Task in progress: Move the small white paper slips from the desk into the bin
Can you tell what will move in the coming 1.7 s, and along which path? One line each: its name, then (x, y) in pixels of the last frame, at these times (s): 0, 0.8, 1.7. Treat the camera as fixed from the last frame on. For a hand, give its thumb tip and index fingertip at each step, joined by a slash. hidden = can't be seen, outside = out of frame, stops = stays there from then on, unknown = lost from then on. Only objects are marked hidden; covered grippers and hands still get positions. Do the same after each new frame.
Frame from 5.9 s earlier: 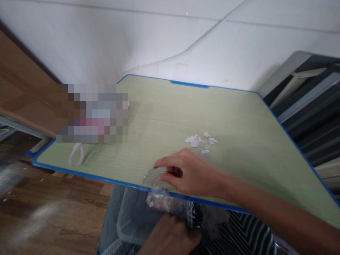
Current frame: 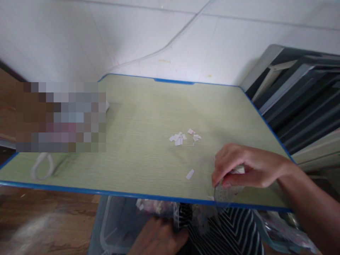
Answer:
clear plastic protractor: (226, 193) (207, 168) (217, 163)
small white paper slip: (190, 174) (193, 180) hidden
right hand: (217, 183)/(212, 188) (206, 161)/(198, 164) (208, 156)/(218, 151)

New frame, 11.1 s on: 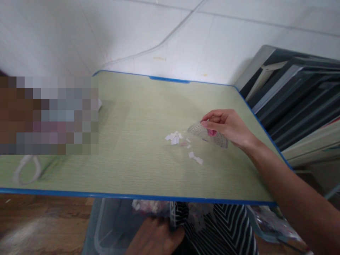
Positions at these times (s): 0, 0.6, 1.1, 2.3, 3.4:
clear plastic protractor: (208, 134) (210, 135) (208, 131) (217, 153) (213, 185)
few white paper scraps: (195, 157) (195, 157) (195, 157) (196, 168) (214, 199)
right hand: (199, 126)/(203, 127) (201, 129)/(204, 129) (202, 124)/(204, 124) (207, 145)/(207, 145) (202, 184)/(213, 174)

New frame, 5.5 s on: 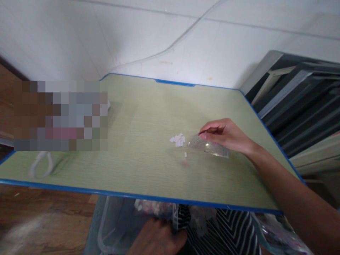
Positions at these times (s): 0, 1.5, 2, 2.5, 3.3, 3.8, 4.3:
clear plastic protractor: (208, 146) (215, 154) (213, 145) (224, 175) (236, 201) (207, 136) (216, 153)
right hand: (199, 137)/(199, 139) (203, 148)/(210, 150) (206, 137)/(212, 139) (212, 170)/(224, 165) (230, 219)/(235, 196) (204, 132)/(203, 137) (207, 147)/(209, 150)

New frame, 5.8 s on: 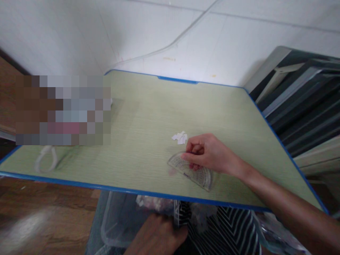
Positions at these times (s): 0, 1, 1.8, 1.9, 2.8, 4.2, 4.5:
clear plastic protractor: (191, 170) (149, 191) (146, 200) (168, 153) (200, 143) (215, 175) (224, 173)
left hand: (175, 240)/(182, 238) (178, 233)/(181, 239) (177, 234)/(181, 237) (177, 239)/(178, 241) (176, 240)/(181, 241) (172, 239)/(183, 238) (174, 238)/(180, 237)
right hand: (179, 159)/(190, 159) (141, 184)/(147, 183) (138, 188)/(146, 189) (165, 144)/(168, 150) (196, 146)/(194, 147) (216, 172)/(221, 177) (221, 173)/(236, 176)

